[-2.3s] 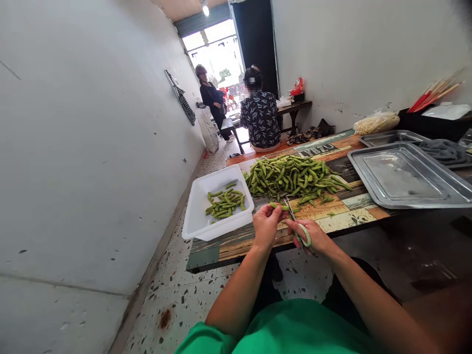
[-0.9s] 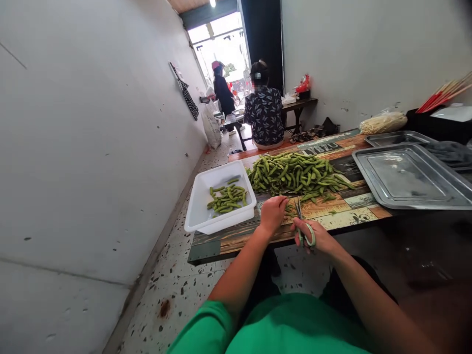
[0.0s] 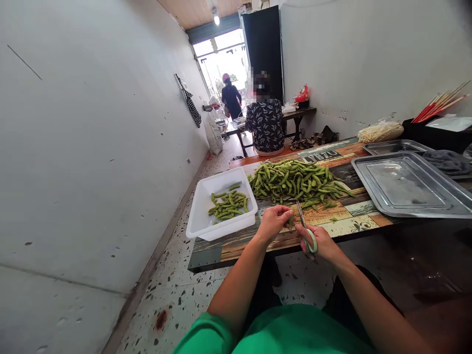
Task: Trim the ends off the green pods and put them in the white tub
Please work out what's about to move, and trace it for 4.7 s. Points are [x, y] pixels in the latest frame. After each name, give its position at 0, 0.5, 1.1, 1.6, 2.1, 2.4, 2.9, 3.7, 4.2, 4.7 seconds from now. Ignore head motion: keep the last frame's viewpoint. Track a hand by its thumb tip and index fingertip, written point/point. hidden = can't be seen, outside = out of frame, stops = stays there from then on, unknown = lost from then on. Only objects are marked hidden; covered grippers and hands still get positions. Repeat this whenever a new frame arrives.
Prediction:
scissors with pale green handles: [305, 230] [302, 232] [300, 232] [305, 229] [307, 231] [299, 230] [295, 231] [300, 225] [299, 230] [303, 228]
green bean pod: hidden hidden hidden hidden hidden [280, 204] [285, 208] [287, 212] [288, 211] [245, 193]
left hand: [296, 211]/[292, 214] [286, 204]/[279, 207] [288, 210]/[282, 214] [272, 196]/[277, 192] [275, 199]/[279, 196] [278, 208]/[279, 202] [285, 211]/[284, 213] [290, 212]/[288, 212] [294, 211]/[285, 212] [252, 196]/[249, 190]
right hand: [293, 225]/[297, 238] [292, 226]/[290, 239] [288, 226]/[293, 241] [297, 221]/[294, 236] [298, 224]/[295, 238] [288, 225]/[290, 237] [281, 229]/[295, 241] [289, 223]/[292, 236] [287, 229]/[291, 241] [293, 223]/[293, 235]

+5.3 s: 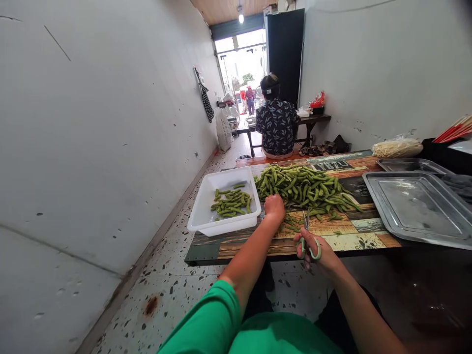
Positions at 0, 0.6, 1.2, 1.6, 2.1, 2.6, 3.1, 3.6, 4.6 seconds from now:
scissors with pale green handles: [308, 236] [303, 236] [303, 237] [302, 239] [305, 237] [332, 238] [321, 235] [307, 236] [302, 234]
left hand: [276, 204]/[277, 202] [293, 216]/[293, 215] [295, 220]/[293, 219] [295, 214]/[289, 216] unknown
right hand: [300, 227]/[296, 239] [293, 230]/[292, 244] [291, 234]/[303, 251] [294, 231]/[291, 245] [296, 231]/[296, 245] [331, 224]/[318, 235] [316, 223]/[306, 238] [295, 232]/[299, 248] [293, 226]/[290, 242]

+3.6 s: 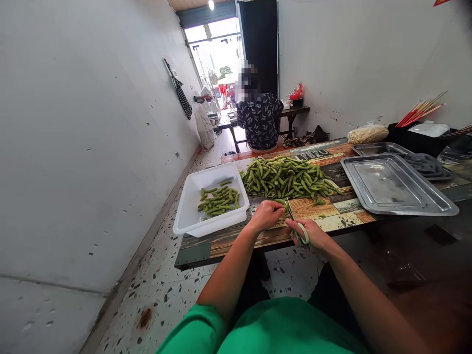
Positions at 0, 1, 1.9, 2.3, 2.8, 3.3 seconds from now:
scissors with pale green handles: [295, 222] [290, 222] [308, 222] [298, 225] [293, 225] [291, 225]
green bean pod: hidden hidden hidden [288, 207] [281, 209] [278, 201]
left hand: [284, 210]/[285, 216] [280, 198]/[274, 206] [288, 207]/[287, 205] [286, 205]/[288, 208] [285, 208]/[283, 215] [274, 200]/[275, 202]
right hand: [284, 220]/[289, 235] [281, 215]/[280, 231] [303, 212]/[295, 228] [289, 216]/[288, 232] [281, 218]/[287, 235] [282, 225]/[285, 241]

